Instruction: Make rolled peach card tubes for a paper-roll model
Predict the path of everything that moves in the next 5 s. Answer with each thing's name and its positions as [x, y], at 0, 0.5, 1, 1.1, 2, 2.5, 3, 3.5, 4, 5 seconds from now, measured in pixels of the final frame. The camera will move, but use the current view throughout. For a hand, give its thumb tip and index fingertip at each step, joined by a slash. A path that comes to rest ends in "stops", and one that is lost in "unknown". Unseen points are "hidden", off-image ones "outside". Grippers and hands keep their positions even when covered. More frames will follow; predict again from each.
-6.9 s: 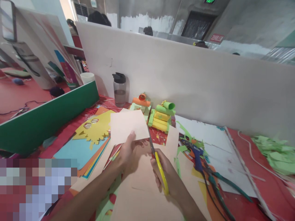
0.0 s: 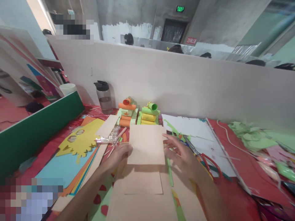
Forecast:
green pen: [170, 173] [170, 173] [170, 173] [154, 158] [147, 153] [147, 153] [146, 153] [152, 150] [152, 150] [159, 149]
peach card square: [147, 145] [144, 148] [147, 172] [147, 172] [138, 170] [138, 169] [138, 170] [138, 167] [140, 169] [140, 167]
left hand: [131, 147]/[127, 154] [130, 141]/[129, 138] [134, 158]/[133, 154] [133, 159]/[132, 155] [130, 157]/[129, 159] [129, 157]/[128, 160] [129, 156]/[128, 159] [125, 156]/[125, 160] [127, 157]/[127, 156] [132, 152]/[126, 154]
right hand: [167, 147]/[164, 136] [165, 152]/[162, 142] [166, 152]/[161, 152] [161, 151]/[157, 149] [140, 156]/[140, 157] [139, 156]/[139, 158] [139, 157]/[139, 158] [147, 151]/[143, 148] [149, 160]/[148, 153] [153, 151]/[157, 149]

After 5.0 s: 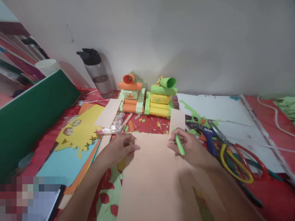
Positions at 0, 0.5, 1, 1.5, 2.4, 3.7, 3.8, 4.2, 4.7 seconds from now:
green pen: [179, 145] [178, 145] [177, 144] [177, 146] [175, 148] [160, 148] [160, 148] [160, 148] [169, 145]
left hand: [141, 146]/[134, 148] [139, 145]/[134, 150] [141, 146]/[131, 152] [140, 149]/[139, 147] [141, 151]/[140, 147] [138, 150]/[137, 149] [138, 149]/[137, 149] [137, 150]/[137, 149] [139, 148]/[138, 151]
right hand: [168, 144]/[174, 141] [168, 147]/[172, 141] [168, 144]/[172, 141] [169, 147]/[172, 144] [169, 149]/[171, 147] [151, 148]/[151, 149] [151, 148]/[152, 149] [151, 148]/[152, 149] [159, 142]/[155, 138]

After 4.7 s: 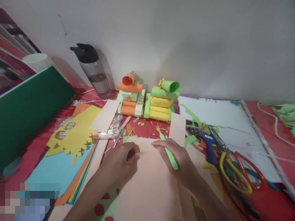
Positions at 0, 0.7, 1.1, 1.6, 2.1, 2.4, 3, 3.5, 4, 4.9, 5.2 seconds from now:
green pen: [169, 153] [178, 162] [192, 167] [221, 162] [183, 163] [177, 164] [175, 161] [177, 157] [186, 154] [184, 151] [183, 151]
peach card square: [151, 175] [157, 181] [183, 207] [201, 209] [155, 187] [154, 187] [153, 184] [153, 183] [155, 174] [159, 171] [158, 171]
peach card square: hidden hidden [152, 159] [154, 166] hidden hidden hidden hidden hidden hidden hidden
left hand: [137, 155]/[136, 158] [135, 148]/[136, 147] [142, 150]/[145, 138] [135, 143]/[131, 149] [141, 153]/[137, 160] [140, 154]/[139, 160] [141, 159]/[141, 154] [142, 158]/[139, 155] [140, 154]/[131, 153] stops
right hand: [159, 150]/[154, 145] [166, 164]/[166, 165] [179, 173]/[179, 175] [199, 171]/[200, 166] [170, 164]/[171, 166] [167, 162]/[167, 164] [165, 158]/[165, 161] [167, 158]/[166, 156] [178, 159]/[174, 148] [178, 157]/[179, 149] [177, 155]/[179, 151]

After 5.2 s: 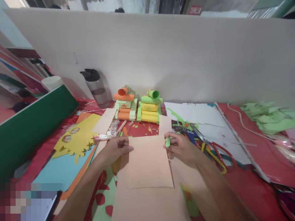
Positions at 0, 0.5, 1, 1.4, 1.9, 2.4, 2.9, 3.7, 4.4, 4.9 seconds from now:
green pen: [168, 142] [167, 146] [169, 143] [153, 148] [151, 150] [156, 147] [159, 153] [157, 151] [171, 139] [170, 137]
peach card square: [149, 160] [148, 164] [149, 166] [145, 168] [144, 167] [144, 168] [145, 167] [147, 171] [148, 155] [149, 157]
left hand: [133, 147]/[125, 149] [134, 153]/[131, 153] [132, 154]/[135, 152] [131, 154]/[135, 152] [131, 154]/[132, 154] [130, 154]/[133, 154] [130, 148]/[130, 148] [134, 151]/[129, 154] [132, 142]/[123, 147] [132, 146]/[125, 149]
right hand: [163, 145]/[165, 144] [162, 150]/[160, 144] [158, 142]/[155, 137] [143, 147]/[143, 149] [143, 150]/[143, 151] [146, 145]/[144, 144] [150, 148]/[149, 150] [150, 149]/[148, 149] [162, 134]/[158, 133] [158, 138]/[157, 136]

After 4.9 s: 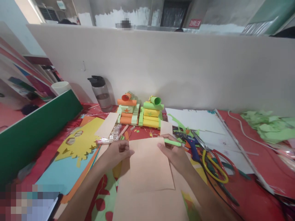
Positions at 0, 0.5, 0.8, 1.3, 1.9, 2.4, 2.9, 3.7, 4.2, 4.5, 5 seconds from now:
green pen: [171, 142] [164, 147] [152, 152] [149, 153] [156, 148] [154, 146] [150, 139] [150, 139] hidden hidden hidden
peach card square: [150, 163] [147, 173] [143, 174] [144, 175] [148, 173] [145, 174] [147, 183] [146, 181] [146, 165] [149, 152] [162, 153]
left hand: [134, 150]/[127, 153] [132, 161]/[131, 159] [131, 160]/[133, 159] [132, 159]/[132, 155] [131, 160]/[133, 155] [132, 158]/[133, 151] [134, 165]/[135, 157] [133, 164]/[134, 162] [128, 145]/[125, 145] [127, 145]/[123, 139] [145, 186]/[154, 163]
right hand: [159, 143]/[159, 142] [154, 146]/[149, 141] [144, 152]/[143, 152] [143, 153]/[141, 154] [148, 148]/[145, 146] [157, 146]/[146, 141] [144, 171]/[140, 161] [144, 171]/[139, 163] [159, 166]/[160, 144] [163, 160]/[160, 145] [177, 148]/[175, 141]

